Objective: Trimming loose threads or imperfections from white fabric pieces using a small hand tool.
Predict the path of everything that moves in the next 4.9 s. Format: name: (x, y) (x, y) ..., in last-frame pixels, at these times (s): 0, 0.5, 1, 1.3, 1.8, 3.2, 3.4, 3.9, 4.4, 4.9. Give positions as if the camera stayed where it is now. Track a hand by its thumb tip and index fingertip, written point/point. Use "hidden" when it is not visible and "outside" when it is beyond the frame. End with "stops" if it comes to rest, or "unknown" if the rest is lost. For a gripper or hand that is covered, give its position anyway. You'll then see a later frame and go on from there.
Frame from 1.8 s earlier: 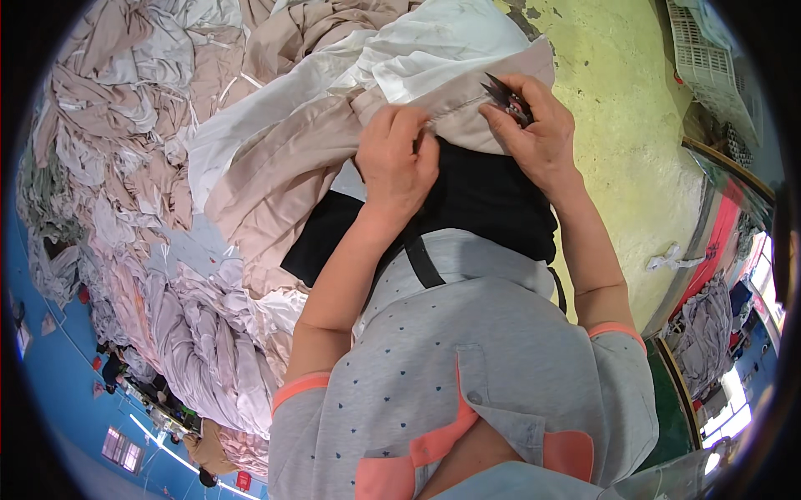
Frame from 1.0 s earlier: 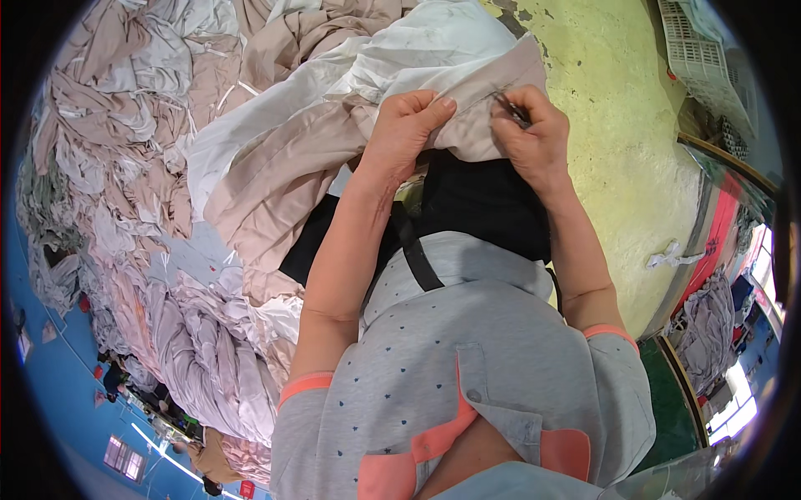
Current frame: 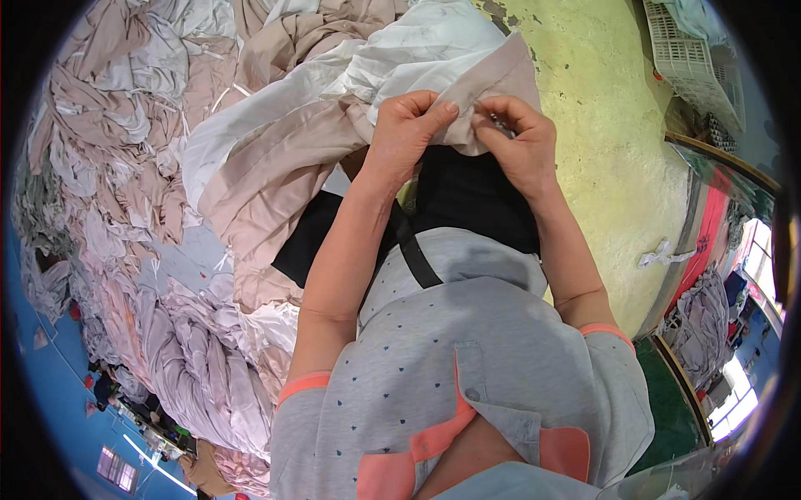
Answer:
black thread snips: (496, 121) (503, 111) (482, 115) (493, 111) (485, 113) (508, 128) (498, 135) (496, 134) (511, 127) (513, 132)
left hand: (457, 106)/(458, 116) (460, 111)/(458, 129) (457, 110)/(459, 119) (456, 108)/(459, 118) (457, 105)/(460, 117) (461, 107)/(464, 111) (464, 106)/(468, 112) (464, 109)/(467, 116) (465, 110)/(471, 116) (469, 110)/(473, 113)
right hand: (475, 120)/(477, 109) (492, 119)/(494, 108) (474, 124)/(476, 110) (483, 119)/(490, 109) (472, 116)/(474, 96) (493, 133)/(498, 112) (486, 142)/(492, 118) (486, 139)/(491, 118) (486, 129)/(490, 109) (493, 132)/(498, 131)

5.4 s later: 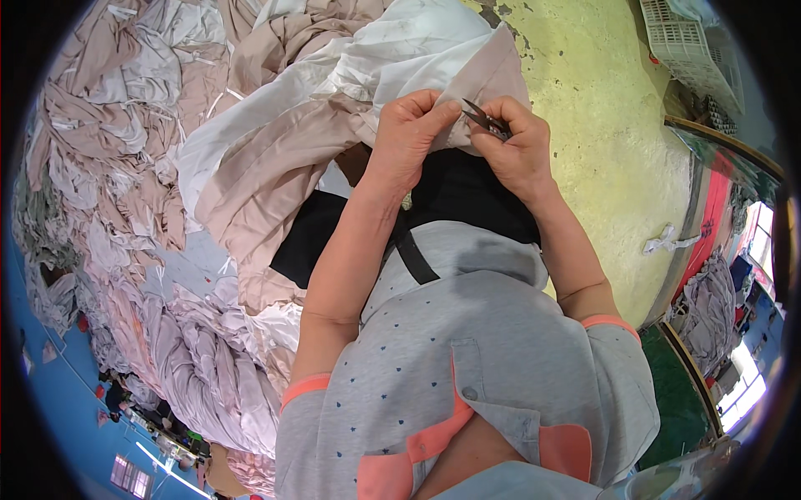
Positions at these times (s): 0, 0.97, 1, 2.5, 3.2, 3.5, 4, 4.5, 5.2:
black thread snips: (487, 120) (501, 152) (502, 152) (505, 149) (522, 130) (516, 137) (533, 143) (533, 131) (517, 57)
beige garment with white lining: (343, 101) (349, 101) (349, 101) (350, 102) (350, 103) (351, 103) (351, 103) (350, 99) (362, 85)
left hand: (456, 104)/(460, 108) (470, 115)/(478, 122) (471, 116)/(478, 123) (479, 122)/(489, 125) (482, 122)/(490, 129) (484, 129)/(490, 128) (481, 130)/(486, 129) (473, 124)/(477, 124) (395, 105)/(396, 110)
right hand: (473, 122)/(478, 120) (491, 163)/(496, 143) (491, 162)/(496, 142) (495, 153)/(503, 134) (510, 142)/(511, 121) (492, 139)/(496, 123) (508, 134)/(508, 133) (510, 125)/(515, 122) (502, 58)/(504, 54)

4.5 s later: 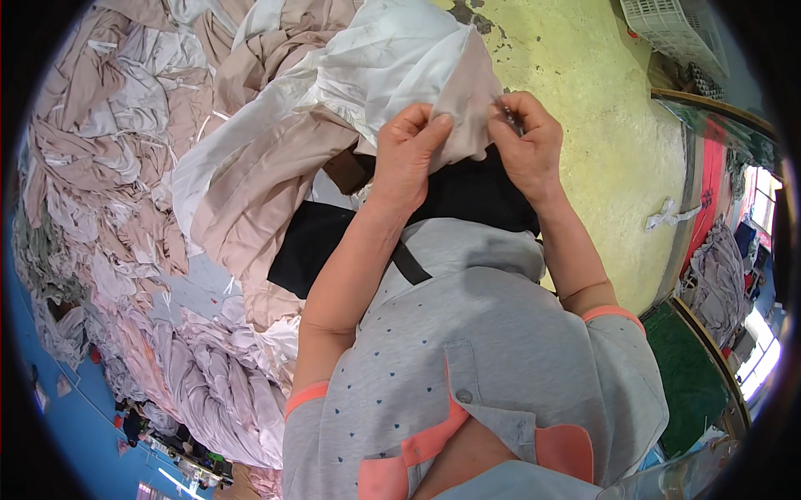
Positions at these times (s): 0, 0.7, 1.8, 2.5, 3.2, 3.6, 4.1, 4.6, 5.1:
black thread snips: (511, 117) (488, 47) (499, 32) (523, 33) (462, 39) stops
beige garment with white lining: (325, 110) (337, 95) (323, 96) (320, 103) (318, 94) (314, 99) (311, 96) (311, 99) (312, 92)
left hand: (448, 119)/(452, 118) (371, 110)/(372, 115) (430, 72)/(423, 65) (375, 129)/(368, 119) (401, 73)/(398, 71) (366, 147)/(358, 140) (415, 67)/(415, 54) (386, 133)/(382, 130) (420, 69)/(417, 55)
right hand: (486, 114)/(491, 111) (472, 50)/(474, 45) (475, 27)/(475, 39) (503, 21)/(503, 17) (447, 39)/(447, 29) stops

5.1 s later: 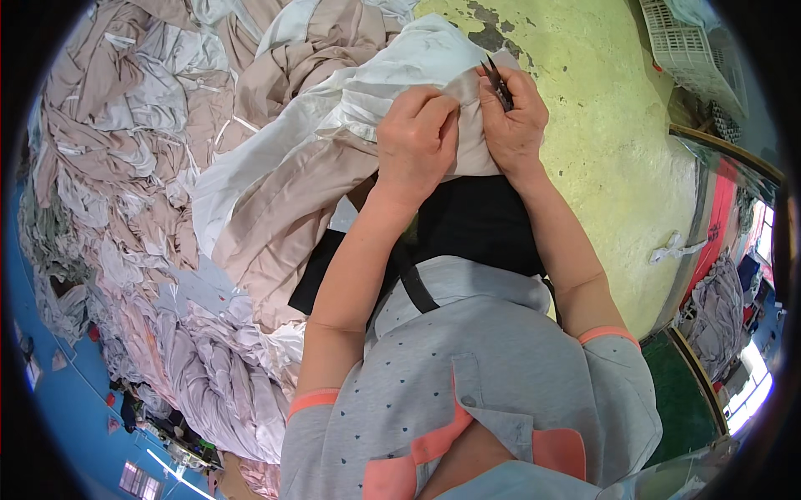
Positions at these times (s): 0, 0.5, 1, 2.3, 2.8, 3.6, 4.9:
black thread snips: (498, 85) (505, 93) (492, 119) (511, 105) (513, 75) (516, 77) (517, 92)
beige garment with white lining: (343, 129) (342, 132) (342, 133) (339, 135) (336, 144) (335, 138) (332, 138)
left hand: (453, 118)/(452, 104) (441, 120)/(440, 115) (450, 120)/(449, 114) (399, 197)/(396, 194) (414, 151)/(404, 144) (420, 125)/(415, 108) (446, 137)/(429, 107)
right hand: (484, 84)/(485, 74) (487, 93)/(494, 74) (488, 128)/(490, 102) (491, 114)/(496, 89) (496, 74)/(504, 61) (498, 74)/(506, 63) (501, 90)/(512, 65)

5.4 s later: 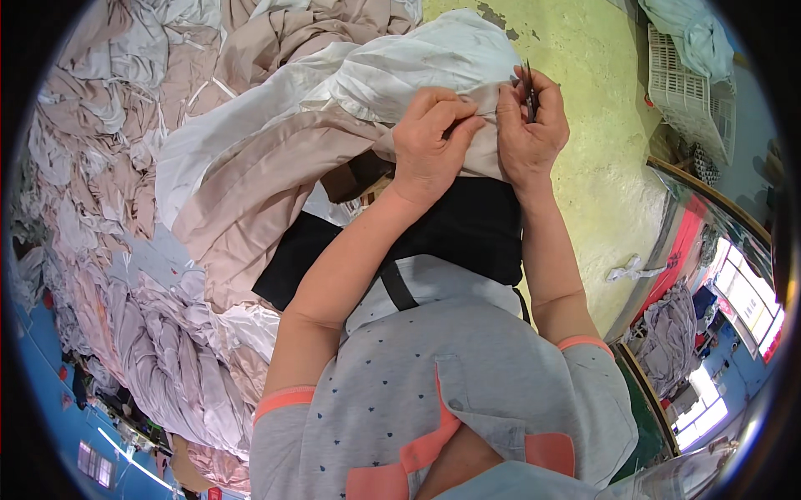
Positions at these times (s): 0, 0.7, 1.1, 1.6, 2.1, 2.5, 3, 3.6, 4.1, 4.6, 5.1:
black thread snips: (529, 92) (530, 87) (527, 87) (530, 88) (526, 87) (523, 88) (493, 127) (500, 127) (478, 121) (473, 119) (535, 97)
left hand: (475, 123)/(469, 110) (467, 120)/(467, 107) (469, 113)/(470, 112) (462, 115)/(461, 108) (435, 109)/(435, 104) (457, 119)/(457, 106) (445, 119)/(445, 115) (455, 119)/(456, 113) (448, 117)/(448, 115) (449, 119)/(448, 116) (371, 194)/(371, 183)
right hand: (503, 90)/(516, 75) (505, 85)/(519, 71) (503, 83)/(518, 68) (503, 82)/(518, 69) (503, 83)/(517, 68) (497, 85)/(513, 69) (488, 134)/(493, 107) (497, 135)/(503, 110) (488, 136)/(487, 117) (486, 133)/(483, 117) (524, 108)/(539, 87)

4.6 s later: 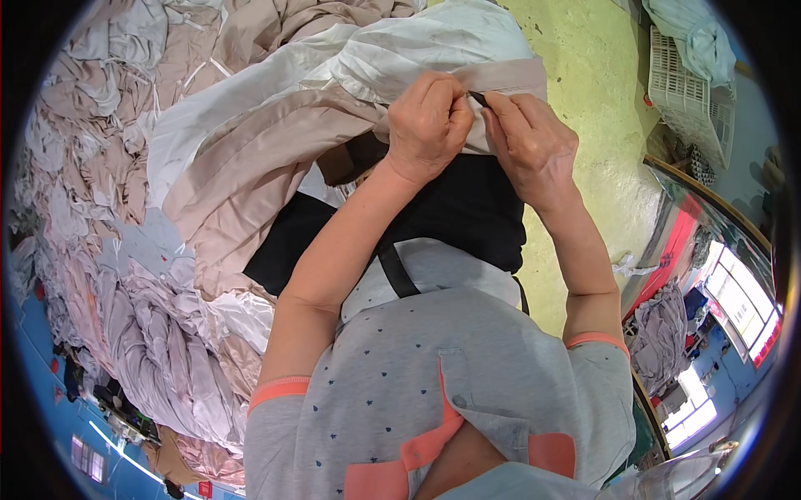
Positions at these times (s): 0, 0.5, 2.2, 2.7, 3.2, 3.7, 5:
black thread snips: (482, 100) (543, 84) (534, 177) (518, 173) (527, 179) (541, 177) (524, 191)
beige garment with white lining: (327, 91) (332, 89) (334, 113) (342, 117) (345, 116) stops
left hand: (457, 100)/(457, 96) (371, 177)/(371, 165) (473, 143)/(477, 139) (486, 162)/(488, 155) (488, 164)/(488, 157) (488, 166)/(490, 161) (490, 160)/(486, 152)
right hand: (495, 115)/(493, 99) (532, 93)/(547, 75) (499, 170)/(503, 165) (492, 172)/(500, 171) (494, 179)/(499, 178) (513, 178)/(511, 191) (492, 188)/(497, 185)

